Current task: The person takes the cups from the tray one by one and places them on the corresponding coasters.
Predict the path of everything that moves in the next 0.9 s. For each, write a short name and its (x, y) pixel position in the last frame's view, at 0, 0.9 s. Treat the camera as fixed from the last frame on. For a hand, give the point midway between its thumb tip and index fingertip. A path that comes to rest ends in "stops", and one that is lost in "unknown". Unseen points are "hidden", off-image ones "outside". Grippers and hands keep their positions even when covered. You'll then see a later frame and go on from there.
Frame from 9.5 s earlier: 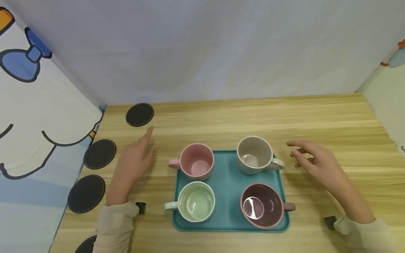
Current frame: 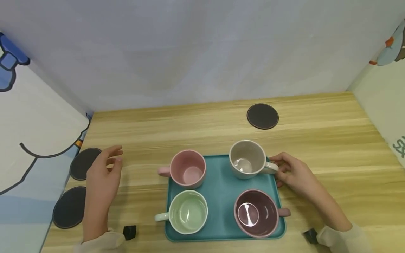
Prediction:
left hand: (123, 149) (93, 158)

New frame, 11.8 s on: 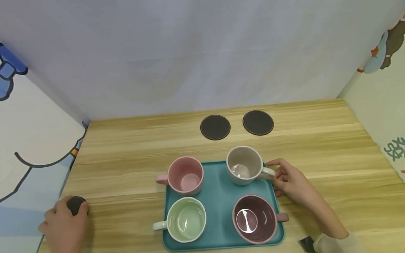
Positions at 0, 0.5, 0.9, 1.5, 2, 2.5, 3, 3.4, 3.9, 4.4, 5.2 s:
round black coaster: (73, 209) (71, 214) (71, 214) (72, 213) (85, 205) (101, 188) (116, 173) (127, 164) (139, 152) (148, 147) (165, 137)
left hand: (81, 196) (76, 209) (77, 209) (80, 210) (93, 201) (107, 186) (121, 174) (132, 167) (137, 153) (145, 143) (160, 137)

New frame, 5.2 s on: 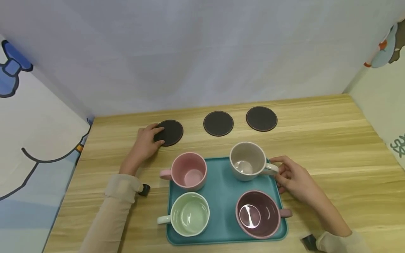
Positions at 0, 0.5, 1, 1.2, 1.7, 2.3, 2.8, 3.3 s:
round black coaster: (168, 133) (174, 130) stops
left hand: (164, 133) (169, 129) (170, 127) (170, 127) (163, 127) (139, 152) (137, 170) (139, 189)

